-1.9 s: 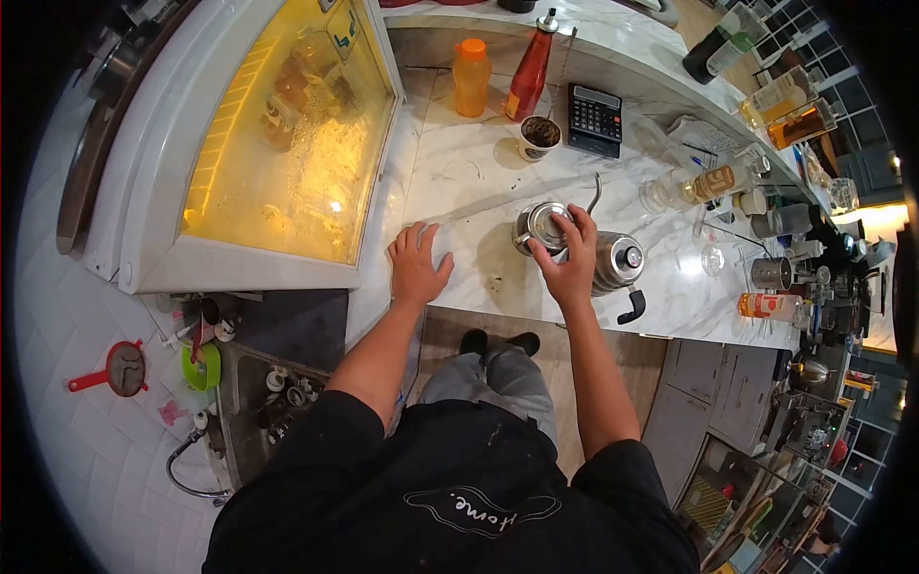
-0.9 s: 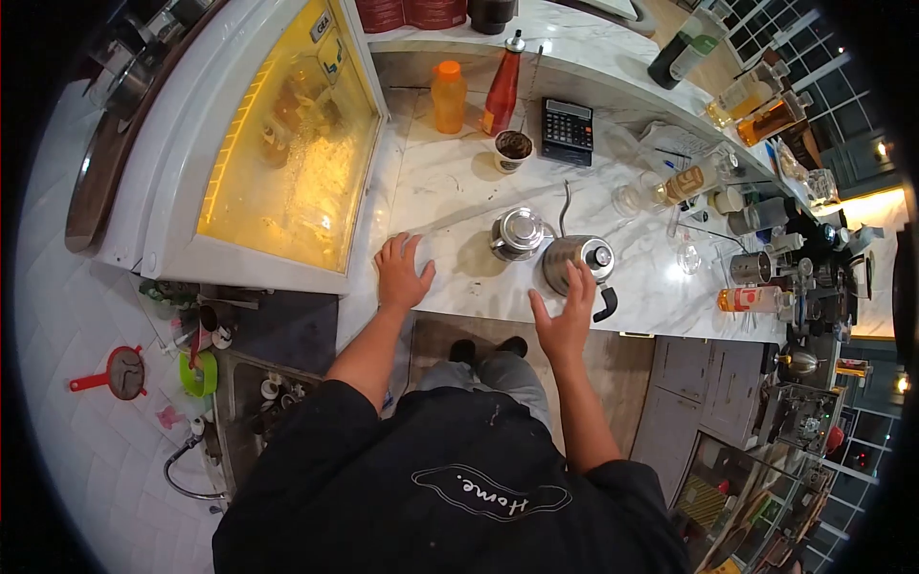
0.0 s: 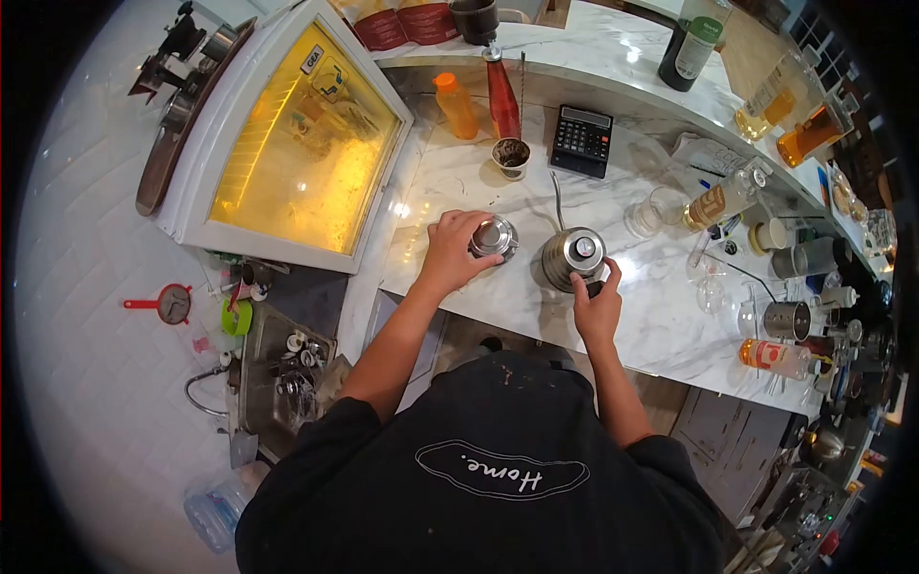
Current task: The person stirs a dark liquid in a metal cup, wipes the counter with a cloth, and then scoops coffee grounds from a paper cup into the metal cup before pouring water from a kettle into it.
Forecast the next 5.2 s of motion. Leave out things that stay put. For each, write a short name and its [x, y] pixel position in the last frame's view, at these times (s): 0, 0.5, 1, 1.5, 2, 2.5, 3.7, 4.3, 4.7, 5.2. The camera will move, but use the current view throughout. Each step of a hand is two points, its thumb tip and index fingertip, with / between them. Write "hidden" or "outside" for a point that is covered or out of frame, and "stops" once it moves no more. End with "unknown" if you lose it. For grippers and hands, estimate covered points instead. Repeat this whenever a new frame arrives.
metal coffee filter cup on a glass: [492, 240] [493, 242] [492, 241] [495, 245] [531, 276] [550, 288] stops
round metal lid: [494, 234] [492, 234] [490, 234] [493, 238] [530, 270] [552, 283] stops
steel gooseneck kettle: [574, 258] [587, 245] stops
brown cloth: [333, 382] [333, 382] [333, 382] [333, 382] [333, 382] [333, 382] [333, 382] [334, 386] [364, 366] [434, 275]
left hand: [498, 261]/[491, 216] [489, 265]/[445, 221] [462, 261]/[454, 247] [463, 258]/[458, 249] [495, 286]/[494, 275] [511, 308]/[503, 285] [352, 434]/[333, 425] [332, 444]/[317, 436] [326, 431]/[312, 422] [369, 350]/[355, 335]
right hand: [576, 275]/[606, 259] [599, 258]/[624, 241] [516, 279]/[530, 238] [486, 273]/[506, 230] [515, 302]/[544, 263] [540, 312]/[565, 276] [397, 393]/[388, 373] [343, 400]/[329, 391] [362, 361]/[359, 360] [429, 276]/[437, 263]

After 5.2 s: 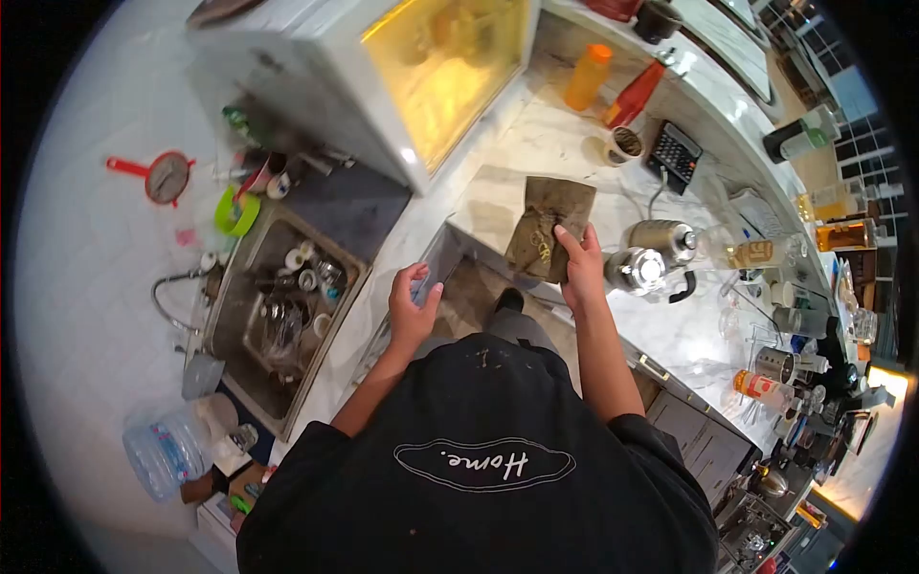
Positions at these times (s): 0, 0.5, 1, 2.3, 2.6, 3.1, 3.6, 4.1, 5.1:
brown cloth: [550, 227] [574, 196] [592, 194] [517, 261] [587, 205] [551, 242] [532, 263] [476, 255] [342, 314]
left hand: [438, 287]/[424, 266] [494, 234]/[483, 210] [487, 198]/[487, 176] [481, 199]/[480, 181] [480, 200]/[480, 180] [480, 199]/[481, 179] [478, 206]/[477, 190] [413, 342]/[408, 332] [324, 405]/[315, 398]
right hand: [559, 226]/[562, 215] [548, 200]/[594, 185] [575, 208]/[604, 193] [532, 283]/[529, 258] [577, 229]/[592, 209] [554, 269]/[557, 241] [547, 291]/[547, 264] [494, 276]/[489, 251] [364, 338]/[358, 305]

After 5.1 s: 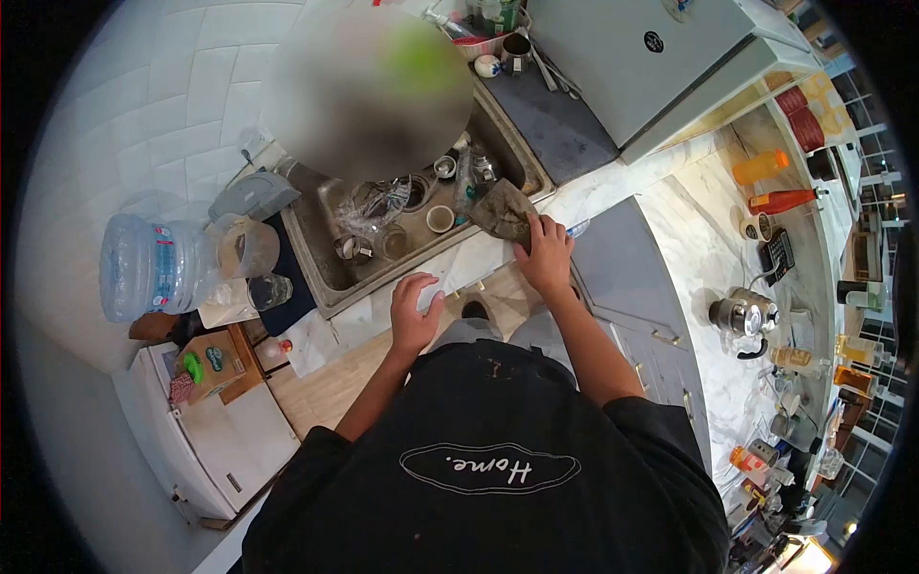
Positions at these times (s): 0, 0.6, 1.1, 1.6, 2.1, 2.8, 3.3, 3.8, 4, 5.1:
metal coffee filter cup on a glass: [732, 314] [732, 314] [732, 314] [736, 314] [735, 317] [737, 318] [731, 307] [735, 268] [735, 253] [738, 249]
round metal lid: [745, 316] [745, 316] [745, 316] [748, 319] [735, 364] [715, 349] stops
left hand: [439, 295]/[434, 282] [482, 283]/[478, 267] [655, 300]/[659, 284] [734, 314]/[734, 303] [715, 316]/[722, 285] [736, 311]/[734, 304] [735, 300]/[733, 292] [736, 257]/[735, 249] [735, 239]/[735, 232] [747, 239]/[756, 218]
right hand: [516, 250]/[532, 215] [574, 284]/[602, 260] [745, 332]/[763, 331] [744, 329]/[763, 317] [733, 365]/[747, 365] [712, 345]/[731, 344] [717, 323]/[735, 317] [718, 285]/[735, 280] [720, 271]/[736, 265] [780, 223]/[780, 225]

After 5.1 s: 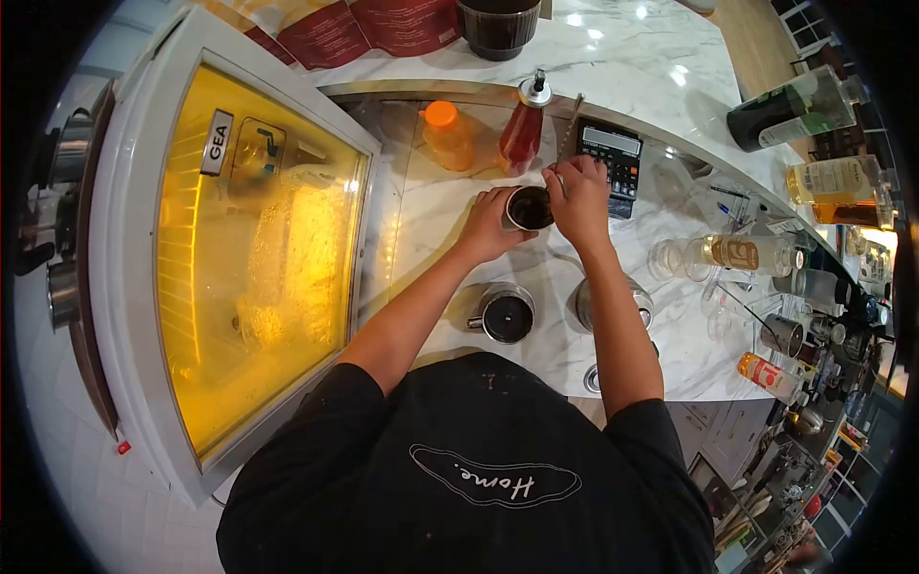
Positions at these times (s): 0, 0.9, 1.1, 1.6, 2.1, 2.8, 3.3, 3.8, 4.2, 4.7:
paper cup of coffee grounds: [527, 210] [468, 305] [457, 325] [459, 348] [483, 346] [466, 251] [464, 259] stops
long metal bar spoon: [566, 143] [593, 372] [585, 397] [583, 416] [614, 372] [589, 366] [569, 388] [564, 393] [564, 395] [552, 405]
left hand: [531, 237]/[520, 189] [483, 305]/[455, 257] [475, 320]/[442, 277] [480, 338]/[443, 306] [497, 334]/[467, 300] [478, 272]/[453, 231] [463, 328]/[448, 299] [478, 328]/[474, 327] stops
right hand: [546, 174]/[553, 171] [540, 327]/[531, 323] [527, 347]/[516, 346] [527, 367]/[516, 364] [595, 346]/[574, 335] [577, 347]/[560, 343] [547, 357]/[540, 350] [536, 361]/[532, 353] [545, 366]/[541, 358] [530, 372]/[526, 367]

